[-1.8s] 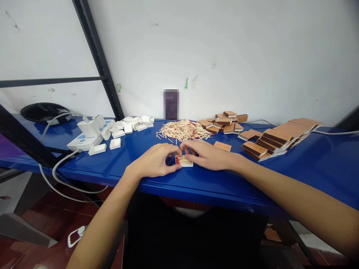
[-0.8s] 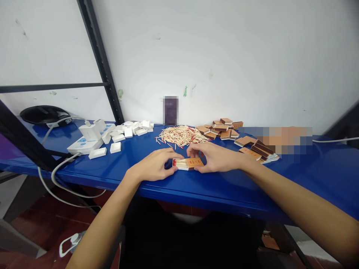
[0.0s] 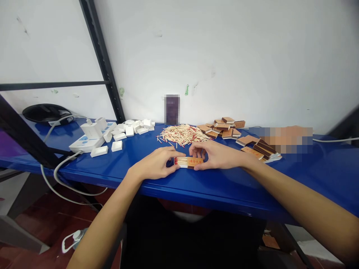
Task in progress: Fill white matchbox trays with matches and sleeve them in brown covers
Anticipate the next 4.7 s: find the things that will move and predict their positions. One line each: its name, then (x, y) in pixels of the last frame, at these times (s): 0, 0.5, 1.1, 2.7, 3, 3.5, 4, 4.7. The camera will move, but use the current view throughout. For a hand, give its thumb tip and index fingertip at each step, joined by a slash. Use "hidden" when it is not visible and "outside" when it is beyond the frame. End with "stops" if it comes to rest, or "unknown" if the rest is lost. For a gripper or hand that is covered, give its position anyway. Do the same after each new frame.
brown matchbox cover: (195, 162) (194, 161) (187, 160) (251, 147) hidden hidden hidden hidden
white matchbox tray: (117, 146) (117, 146) (117, 146) (117, 146) (117, 146) (117, 146) (122, 145) (169, 171)
left hand: (179, 166)/(188, 157) (179, 166)/(186, 161) (181, 168)/(186, 151) (183, 162)/(182, 158) (183, 162)/(182, 158) (174, 156)/(173, 152) (138, 148)/(134, 141) (174, 164)/(180, 171)
right hand: (195, 169)/(193, 160) (195, 168)/(192, 160) (186, 168)/(183, 159) (249, 157)/(239, 147) (257, 160)/(234, 147) (245, 155)/(222, 140) (223, 137)/(221, 133) (217, 136)/(218, 128)

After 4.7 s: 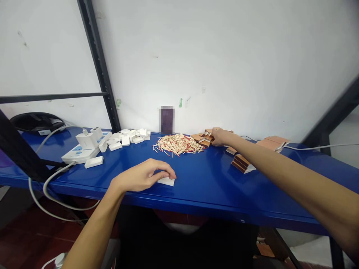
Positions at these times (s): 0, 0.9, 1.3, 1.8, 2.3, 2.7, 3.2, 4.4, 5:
white matchbox tray: (167, 181) (167, 179) (168, 177) (170, 170) (175, 177) stops
brown matchbox cover: (208, 139) (212, 162) (213, 162) (214, 161) stops
small bunch of red-tipped matches: hidden hidden hidden (180, 151) (177, 164) (179, 162) stops
left hand: (171, 174)/(176, 180) (166, 173)/(170, 167) (165, 184)/(169, 172) (174, 175)/(167, 169) (176, 187)/(171, 176) (178, 180)/(177, 164) (181, 184)/(179, 167) (181, 179)/(179, 165) (173, 168)/(170, 171)
right hand: (210, 145)/(210, 138) (204, 158)/(191, 148) (187, 152)/(180, 149) (182, 149)/(180, 152) (180, 162)/(173, 163) (185, 159)/(179, 159) (180, 165)/(185, 166) (188, 165)/(186, 165) (188, 164)/(187, 165)

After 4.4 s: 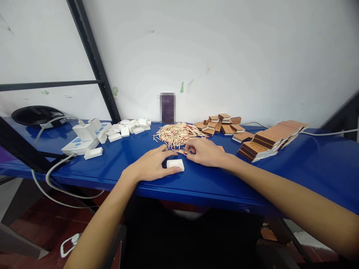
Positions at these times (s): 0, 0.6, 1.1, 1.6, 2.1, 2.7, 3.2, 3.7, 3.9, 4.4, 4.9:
left hand: (181, 169)/(180, 155) (173, 158)/(170, 161) (176, 165)/(174, 162) (176, 161)/(180, 158) (173, 157)/(174, 162) (171, 154)/(171, 161) (175, 161)/(178, 162) (178, 175)/(178, 167) (172, 158)/(175, 159) (169, 157)/(171, 160) (164, 156)/(167, 157)
right hand: (189, 154)/(188, 154) (190, 153)/(188, 155) (191, 154)/(188, 155) (187, 155)/(181, 155) (184, 155)/(183, 158) (184, 148)/(181, 152) (189, 150)/(182, 147) (183, 159)/(178, 157) (184, 158)/(182, 158) (190, 155)/(187, 156) (193, 156)/(194, 159)

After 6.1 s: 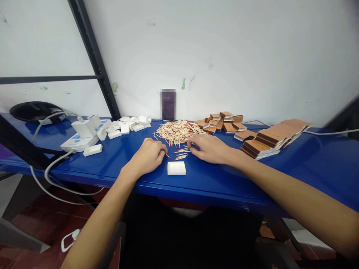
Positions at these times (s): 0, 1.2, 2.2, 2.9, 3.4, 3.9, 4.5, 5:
left hand: (161, 151)/(167, 156) (164, 153)/(168, 154) (163, 152)/(168, 153) (166, 151)/(173, 153) (165, 152)/(172, 153) (165, 152)/(167, 154) (163, 145)/(163, 146) (155, 139)/(146, 144)
right hand: (192, 148)/(191, 149) (181, 149)/(182, 152) (188, 147)/(185, 150) (187, 147)/(189, 147) (186, 149)/(182, 151) (179, 149)/(176, 152) (168, 152)/(169, 155) (180, 151)/(182, 156)

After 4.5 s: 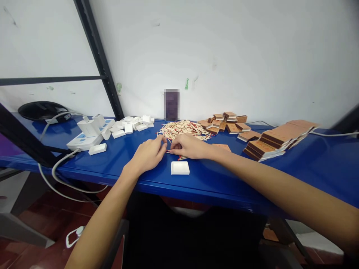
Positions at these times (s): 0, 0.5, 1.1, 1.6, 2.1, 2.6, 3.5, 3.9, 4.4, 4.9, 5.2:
white matchbox tray: (180, 168) (180, 168) (180, 168) (180, 168) (180, 168) (180, 168) (182, 163) (181, 162) (181, 162) (182, 163) (179, 154)
small bunch of red-tipped matches: (183, 158) (185, 155) (184, 155) (187, 154) (187, 153) (187, 150) (182, 158) (180, 161) (180, 161) (181, 162) (178, 154)
left hand: (166, 144)/(166, 146) (159, 138)/(150, 143) (169, 136)/(160, 148) (163, 136)/(169, 150) (171, 151)/(174, 154) (180, 175)/(178, 162) (184, 169)/(174, 162) (185, 169)/(175, 161) (183, 169)/(181, 155) (183, 169)/(190, 162) (180, 159)/(184, 151)
right hand: (171, 152)/(172, 154) (184, 151)/(185, 155) (186, 156)/(186, 156) (191, 156)/(189, 157) (192, 157)/(189, 156) (193, 153)/(189, 155) (185, 161)/(182, 164) (187, 160)/(185, 158) (199, 160)/(203, 164) (193, 154)/(195, 156) (196, 157)/(199, 158)

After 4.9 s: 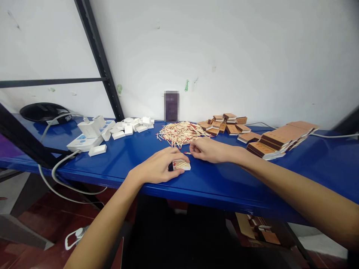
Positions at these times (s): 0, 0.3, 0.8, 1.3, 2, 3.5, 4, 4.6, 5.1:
white matchbox tray: (181, 165) (179, 155) (179, 156) (181, 160) (182, 163) (185, 165) stops
small bunch of red-tipped matches: (180, 164) (178, 155) (178, 156) (178, 161) (181, 164) (185, 167) stops
small bunch of red-tipped matches: hidden hidden hidden hidden (194, 144) (183, 148) (182, 152) stops
left hand: (183, 171)/(190, 164) (179, 161)/(184, 152) (181, 162)/(180, 151) (181, 165)/(179, 162) (182, 167)/(191, 160) (175, 139)/(173, 145) (172, 139)/(174, 143) (175, 145)/(179, 149) (175, 148)/(180, 151)
right hand: (193, 155)/(195, 158) (196, 158)/(199, 160) (185, 157)/(190, 158) (196, 135)/(200, 140) (198, 145)/(196, 148) (191, 148)/(178, 144) (188, 150)/(178, 153) (185, 151)/(181, 155) (186, 150)/(183, 152)

